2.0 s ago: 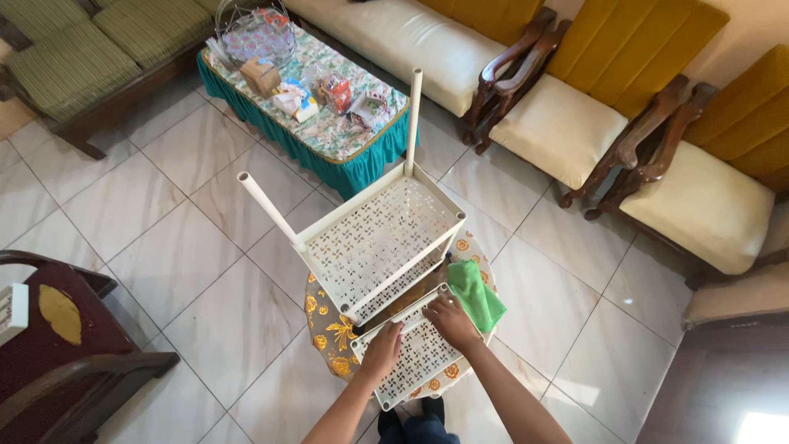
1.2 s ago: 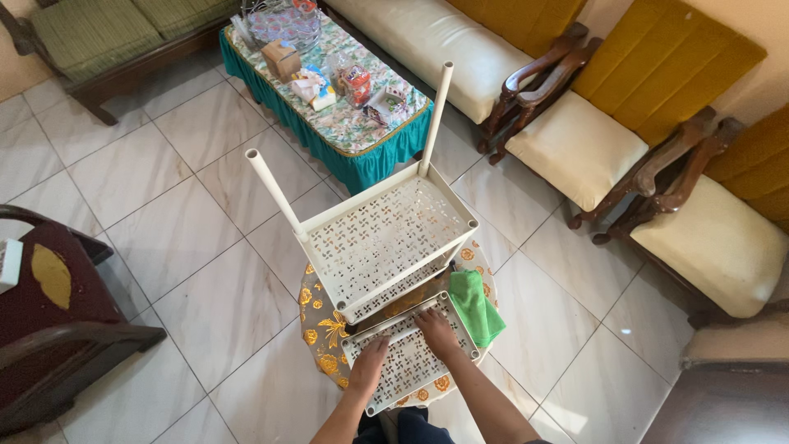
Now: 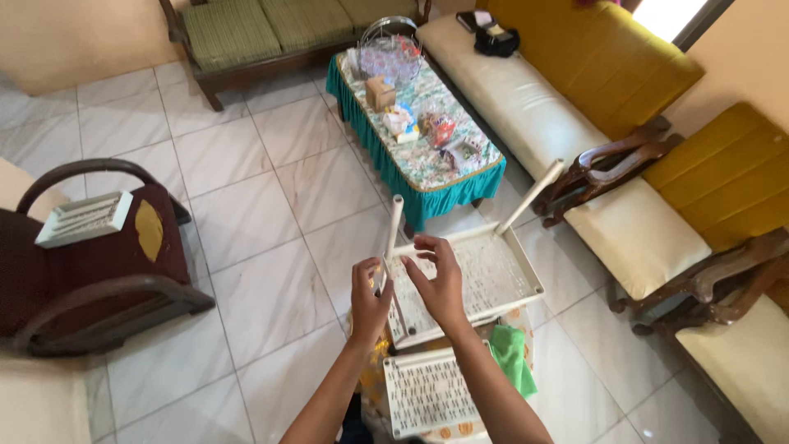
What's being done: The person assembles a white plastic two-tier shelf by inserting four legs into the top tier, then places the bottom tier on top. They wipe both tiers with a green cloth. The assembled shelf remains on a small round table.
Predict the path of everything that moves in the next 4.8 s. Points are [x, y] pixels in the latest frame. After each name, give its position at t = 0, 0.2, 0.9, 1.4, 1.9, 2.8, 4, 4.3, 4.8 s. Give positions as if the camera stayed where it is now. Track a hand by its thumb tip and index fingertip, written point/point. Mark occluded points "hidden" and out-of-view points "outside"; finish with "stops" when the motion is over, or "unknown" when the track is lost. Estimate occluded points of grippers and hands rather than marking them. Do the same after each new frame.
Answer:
white plastic tube leg: [394, 227] [399, 233] [404, 228] [403, 229] [402, 236] [495, 251] [473, 362] stops
left hand: [391, 279]/[379, 264] [401, 270]/[384, 248] [413, 251]/[409, 242] [411, 258]/[405, 247] [411, 263]/[405, 255] [467, 281]/[466, 265] [459, 370]/[455, 363] [453, 377]/[452, 364] [460, 382]/[454, 369]
right hand: [404, 262]/[416, 243] [392, 243]/[410, 219] [389, 209]/[395, 223] [388, 202]/[398, 226] [388, 211]/[398, 233] [501, 224]/[503, 249] [490, 349]/[500, 347] [484, 351]/[500, 349] [484, 359]/[497, 351]

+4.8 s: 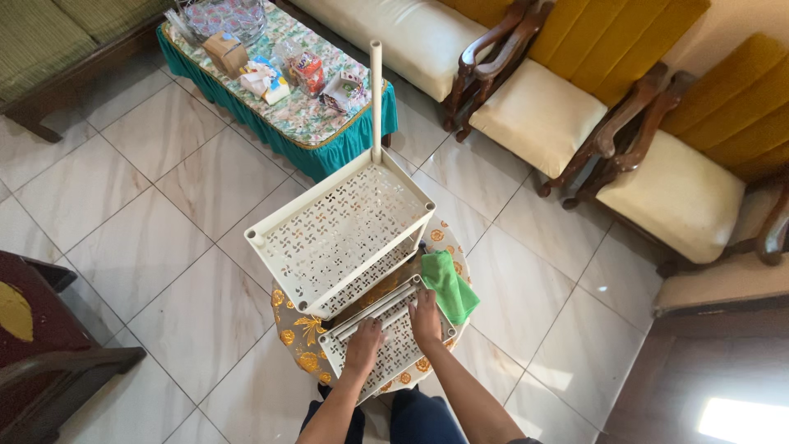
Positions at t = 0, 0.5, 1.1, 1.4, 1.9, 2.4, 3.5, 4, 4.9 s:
white plastic tube leg: [376, 104] [376, 104] [376, 104] [376, 104] [375, 112] [371, 115] [377, 130] [377, 125] [381, 100]
left hand: [390, 333]/[381, 323] [425, 288]/[421, 285] [368, 183]/[371, 176] [374, 161]/[363, 148] [389, 153]/[362, 139] [385, 141]/[353, 121] [385, 158]/[377, 160] [386, 156]/[376, 157] [389, 148]/[375, 145]
right hand: [408, 301]/[418, 289] [439, 248]/[442, 245] [383, 140]/[387, 138] [377, 120]/[388, 111] [362, 96]/[382, 83] [360, 89]/[362, 86] [362, 86]/[372, 117] [360, 79]/[372, 112] [363, 44]/[369, 83]

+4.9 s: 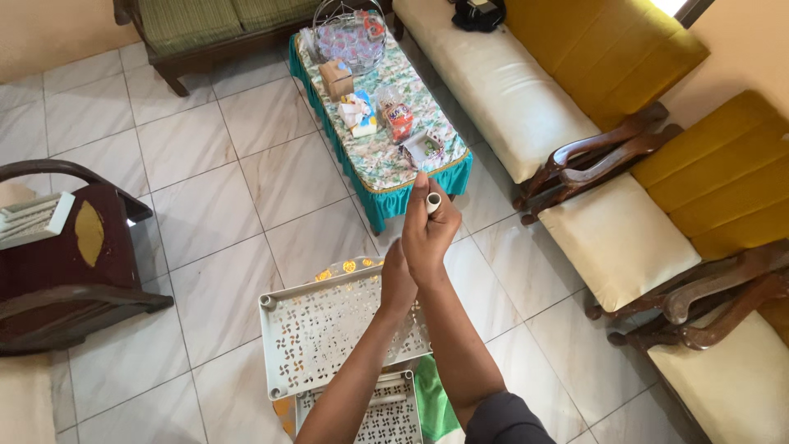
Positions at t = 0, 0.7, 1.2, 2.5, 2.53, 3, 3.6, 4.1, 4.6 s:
white plastic tube leg: [429, 220] [409, 278] [313, 402] [361, 425] [361, 425] [361, 427] [337, 430] stops
white perforated shelf tray: [344, 328] [344, 328] [344, 328] [344, 328] [344, 328] [344, 328] [344, 328] [344, 328] [352, 312]
left hand: [426, 253]/[415, 243] [374, 289]/[376, 270] [312, 375]/[321, 352] [351, 423]/[351, 412] [351, 422]/[351, 411] [348, 423]/[351, 410] [316, 434]/[310, 422] [313, 374]/[307, 354] [330, 364]/[327, 356]
right hand: [421, 180]/[416, 214] [425, 246]/[436, 241] [354, 379]/[356, 359] [388, 414]/[382, 402] [388, 414]/[382, 402] [385, 416]/[381, 400] [340, 429]/[337, 417] [272, 368]/[284, 347] [281, 354]/[291, 357]

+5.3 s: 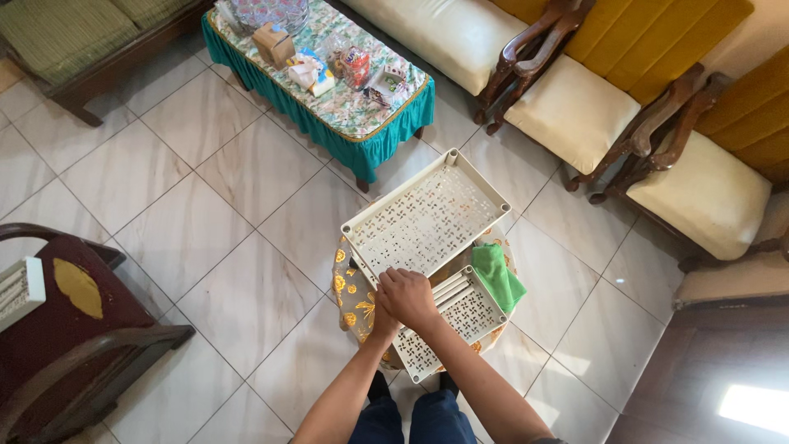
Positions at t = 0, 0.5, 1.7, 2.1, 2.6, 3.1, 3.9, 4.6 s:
left hand: [387, 282]/[397, 277] [414, 297]/[395, 281] [371, 300]/[365, 279] [360, 248]/[352, 228] [364, 241]/[362, 231] [365, 240]/[364, 230] [393, 192]/[401, 178] [516, 218]/[519, 200]
right hand: [379, 287]/[388, 286] [378, 287]/[386, 287] [349, 239]/[367, 232] [340, 237]/[342, 219] [333, 228]/[343, 223] [344, 230]/[343, 222] [457, 211]/[461, 205] [487, 222]/[497, 217]

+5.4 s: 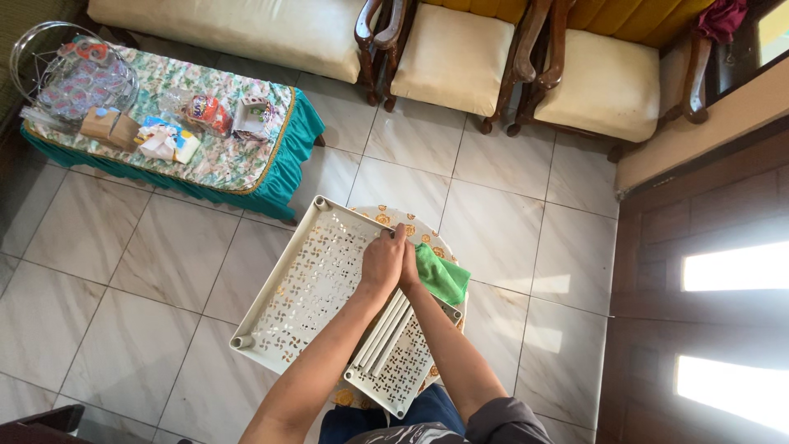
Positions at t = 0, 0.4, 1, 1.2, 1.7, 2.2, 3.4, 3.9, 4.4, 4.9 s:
white perforated shelf tray: [318, 286] [320, 285] [326, 301] [321, 302] [323, 305] [332, 305] [322, 301] [331, 297] [333, 318] [419, 350]
left hand: [396, 242]/[396, 228] [397, 240]/[396, 227] [323, 212]/[312, 208] [264, 221]/[260, 215] [307, 230]/[310, 206] [333, 223]/[339, 211] [292, 273]/[288, 262] [292, 265]/[288, 262] [292, 288]/[292, 283] [381, 317]/[378, 301]
right hand: [400, 232]/[387, 237] [397, 233]/[387, 237] [417, 261]/[412, 240] [408, 236]/[401, 225] [299, 212]/[297, 201] [310, 204]/[329, 207] [359, 278]/[384, 286] [364, 285]/[380, 286] [387, 308]/[401, 301] [468, 354]/[473, 357]

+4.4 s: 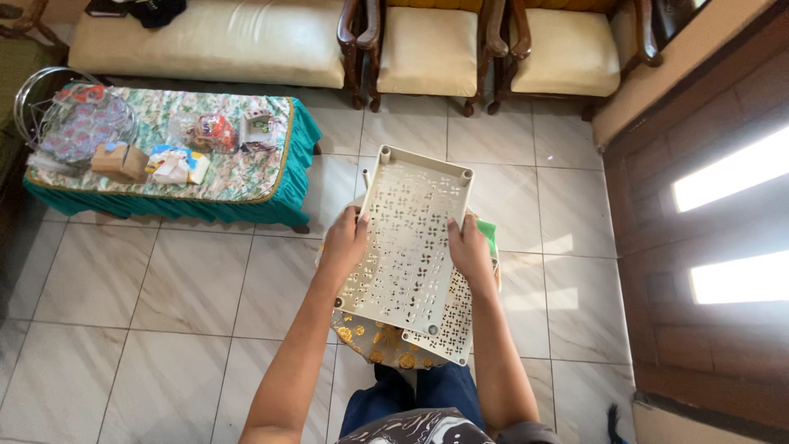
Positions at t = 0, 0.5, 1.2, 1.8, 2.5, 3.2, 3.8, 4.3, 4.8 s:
white perforated shelf tray: [404, 241] [482, 259] [469, 284] [464, 284] [471, 285] [464, 286] stops
left hand: [366, 215]/[362, 215] [442, 238]/[435, 227] [450, 271]/[436, 245] [458, 297]/[457, 272] [456, 301]/[462, 274] [410, 320]/[418, 311] [413, 310]/[416, 302] [414, 303]/[414, 298] [412, 303]/[415, 294]
right hand: [451, 219]/[459, 216] [529, 246]/[530, 254] [504, 267]/[503, 272] [497, 273]/[501, 278] [470, 290]/[470, 272] [432, 294]/[424, 293] [393, 302]/[404, 313] [396, 289]/[400, 308] [400, 282]/[404, 300]

